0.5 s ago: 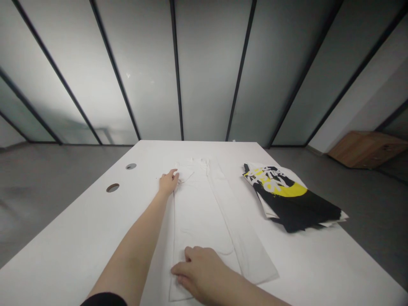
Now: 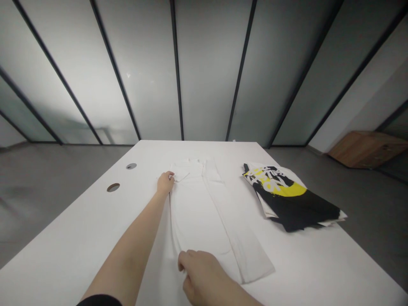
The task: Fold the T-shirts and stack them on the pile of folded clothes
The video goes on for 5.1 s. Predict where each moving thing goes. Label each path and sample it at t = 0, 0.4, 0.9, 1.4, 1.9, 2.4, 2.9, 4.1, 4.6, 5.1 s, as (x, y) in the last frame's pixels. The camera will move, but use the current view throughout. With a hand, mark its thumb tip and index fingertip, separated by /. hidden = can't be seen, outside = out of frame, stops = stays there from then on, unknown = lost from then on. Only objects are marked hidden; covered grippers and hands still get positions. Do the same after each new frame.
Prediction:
white T-shirt: (204, 212) (195, 213) (195, 217) (203, 217) (204, 216) (206, 216) (209, 216) (202, 201) stops
left hand: (171, 178)/(174, 174) (156, 187)/(156, 181) (160, 180)/(159, 183) (174, 175)/(176, 171) (181, 176)/(180, 174) (183, 176)/(178, 168) (201, 190)/(193, 183) (208, 253)/(203, 224) (206, 265)/(202, 259) (204, 261)/(202, 260)
right hand: (190, 284)/(178, 271) outside (207, 295)/(195, 298) (239, 272)/(223, 267) (238, 272)/(232, 268) (237, 273)/(234, 266) (226, 229)/(224, 225) (210, 228)/(207, 225) (207, 231)/(204, 229) (209, 226)/(200, 226)

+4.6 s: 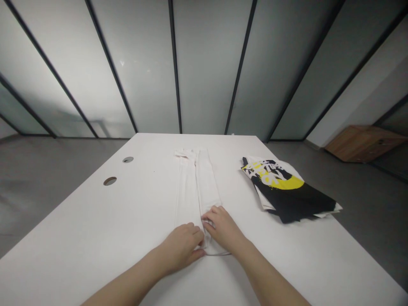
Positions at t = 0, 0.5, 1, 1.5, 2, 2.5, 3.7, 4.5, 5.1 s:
white T-shirt: (199, 194) (199, 195) (199, 193) (199, 194) (200, 201) (202, 211) (201, 208) (200, 209) (200, 195)
left hand: (204, 255)/(200, 249) (202, 251)/(200, 250) (202, 252)/(200, 252) (205, 256)/(204, 250) (199, 272)/(199, 267) (210, 253)/(207, 247) (215, 265)/(213, 249) (204, 236)/(202, 231) (196, 227)/(191, 207)
right hand: (205, 223)/(202, 221) (207, 218)/(198, 218) (206, 212)/(201, 214) (206, 200)/(202, 198) (204, 199)/(203, 194) (207, 171)/(207, 173) (207, 158)/(204, 152) (185, 185)/(180, 179) (185, 175)/(184, 168)

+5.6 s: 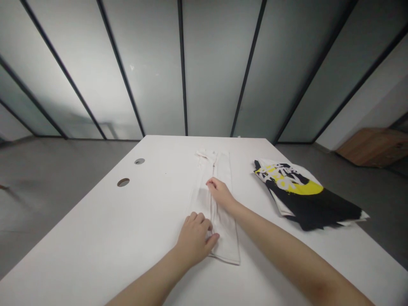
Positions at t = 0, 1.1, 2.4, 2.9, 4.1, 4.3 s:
left hand: (215, 235)/(210, 231) (213, 240)/(213, 229) (211, 265)/(213, 260) (214, 265)/(213, 262) (219, 247)/(210, 217) (219, 248)/(211, 216)
right hand: (208, 183)/(205, 186) (207, 209)/(204, 194) (215, 206)/(209, 202) (211, 207)/(205, 201) (194, 194)/(195, 182) (194, 182)/(198, 172)

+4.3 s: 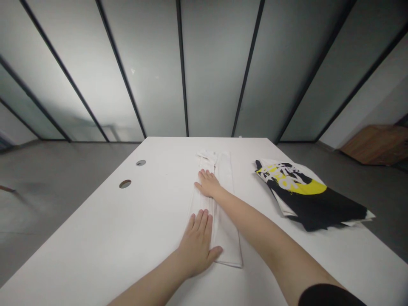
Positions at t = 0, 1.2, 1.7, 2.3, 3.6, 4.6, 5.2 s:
white T-shirt: (214, 200) (215, 211) (211, 218) (207, 218) (204, 227) (204, 233) (203, 233)
left hand: (221, 249)/(212, 217) (192, 258)/(202, 228) (202, 212)/(202, 200) (205, 217)/(203, 199) (218, 210)/(214, 196) (214, 226)/(213, 208) (212, 221)/(207, 202)
right hand: (195, 183)/(200, 173) (226, 190)/(230, 184) (211, 195)/(208, 189) (210, 192)/(211, 182) (233, 185)/(237, 180) (240, 179)/(239, 174) (212, 192)/(211, 183)

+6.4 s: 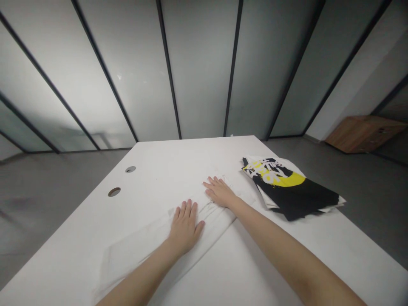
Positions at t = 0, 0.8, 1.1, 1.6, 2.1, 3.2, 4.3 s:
white T-shirt: (194, 228) (193, 219) (195, 213) (195, 210) (199, 205) (203, 195) (204, 201)
left hand: (201, 221)/(195, 204) (195, 223)/(190, 206) (192, 225)/(187, 208) (190, 224)/(186, 206) (191, 225)/(187, 207) (195, 230)/(195, 219) (200, 236)/(202, 238)
right hand: (206, 191)/(203, 183) (203, 193)/(201, 183) (203, 184)/(200, 176) (206, 183)/(207, 176) (210, 187)/(213, 185) (195, 171)/(195, 164) (213, 235)/(204, 223)

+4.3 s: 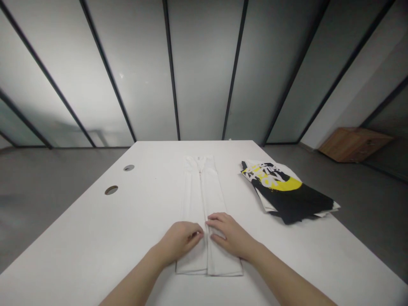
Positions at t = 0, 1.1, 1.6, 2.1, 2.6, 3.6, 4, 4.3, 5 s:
white T-shirt: (204, 202) (204, 214) (205, 221) (206, 231) (208, 245) (209, 262) stops
left hand: (200, 237)/(202, 239) (204, 239)/(202, 224) (196, 244)/(198, 220) (194, 228)/(194, 214) (193, 223)/(196, 213) (180, 211)/(177, 205) (181, 211)/(180, 206) (180, 206)/(178, 215) (185, 205)/(181, 203)
right hand: (213, 237)/(204, 225) (211, 242)/(211, 224) (214, 249)/(208, 223) (217, 224)/(213, 224) (216, 225)/(213, 216) (225, 213)/(227, 206) (224, 214)/(223, 208) (226, 213)/(228, 219) (221, 212)/(219, 214)

